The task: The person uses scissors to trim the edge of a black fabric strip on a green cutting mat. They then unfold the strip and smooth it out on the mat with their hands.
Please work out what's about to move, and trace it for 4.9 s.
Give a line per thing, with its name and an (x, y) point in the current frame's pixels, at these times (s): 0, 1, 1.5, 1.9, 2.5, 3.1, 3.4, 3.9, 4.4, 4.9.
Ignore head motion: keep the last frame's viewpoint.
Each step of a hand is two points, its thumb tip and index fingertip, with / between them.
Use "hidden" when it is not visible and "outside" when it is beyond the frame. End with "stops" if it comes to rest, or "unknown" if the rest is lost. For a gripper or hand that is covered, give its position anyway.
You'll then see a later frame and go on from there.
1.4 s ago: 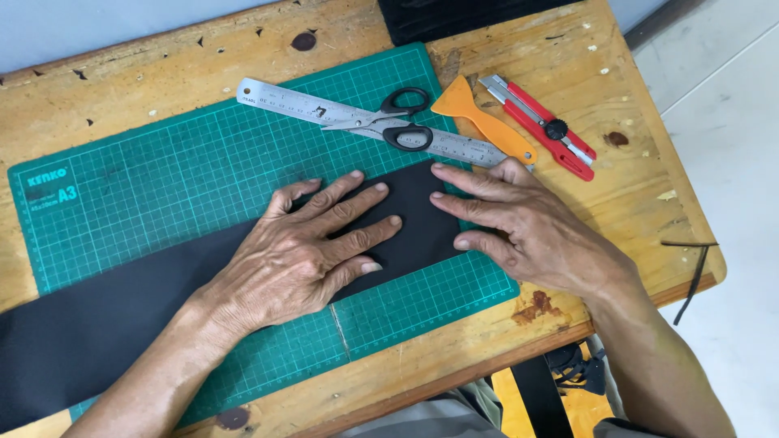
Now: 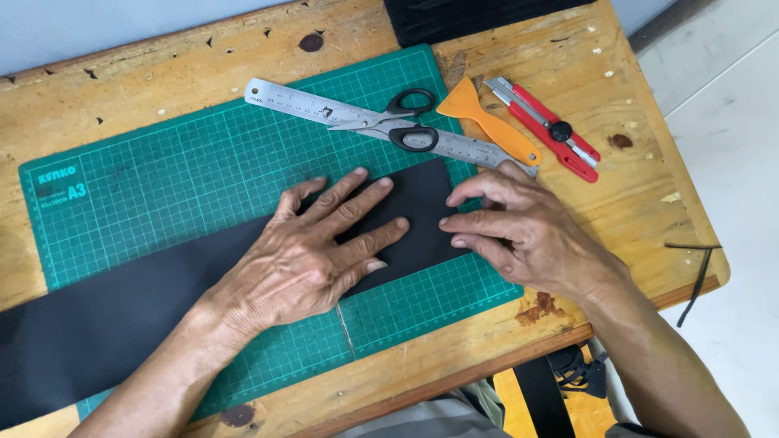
black fabric strip: (201, 275) (203, 272) (199, 266) (210, 261) (220, 259) (219, 259) (217, 259) (213, 262) (210, 265) (196, 273)
left hand: (376, 267)/(408, 226) (381, 281)/(424, 256) (408, 275)/(425, 232) (425, 271)/(441, 191) (426, 263)/(440, 195) (428, 263)/(442, 195) (428, 263)/(442, 195) (429, 264)/(441, 195) (425, 264)/(440, 195) (377, 284)/(401, 231)
right hand: (451, 241)/(440, 227) (461, 248)/(447, 234) (459, 247)/(448, 235) (462, 245)/(447, 235) (467, 234)/(451, 223) (461, 247)/(454, 227) (462, 246)/(455, 226) (451, 246)/(440, 189) (452, 245)/(434, 196) (453, 247)/(444, 216)

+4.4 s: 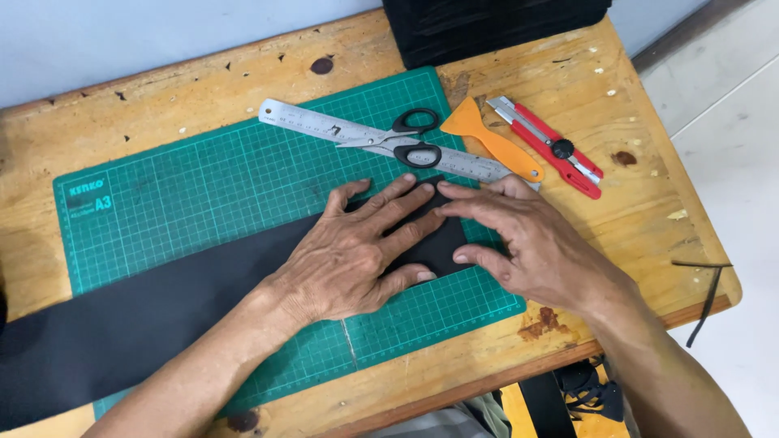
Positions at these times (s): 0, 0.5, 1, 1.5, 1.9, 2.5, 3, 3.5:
black fabric strip: (222, 274) (208, 281) (145, 317) (92, 334) (78, 338) (73, 336) (70, 320) (70, 320)
left hand: (428, 277)/(442, 209) (380, 295)/(404, 243) (297, 320)/(320, 267) (228, 342)/(249, 292) (217, 347)/(235, 298) (216, 344)/(216, 303) (222, 342)/(219, 300) (223, 339)/(219, 300)
right hand: (455, 258)/(438, 210) (456, 260)/(448, 230) (460, 261)/(450, 228) (460, 258)/(446, 224) (460, 259)/(445, 223) (466, 255)/(454, 222) (454, 259)/(443, 233) (470, 180)/(460, 163)

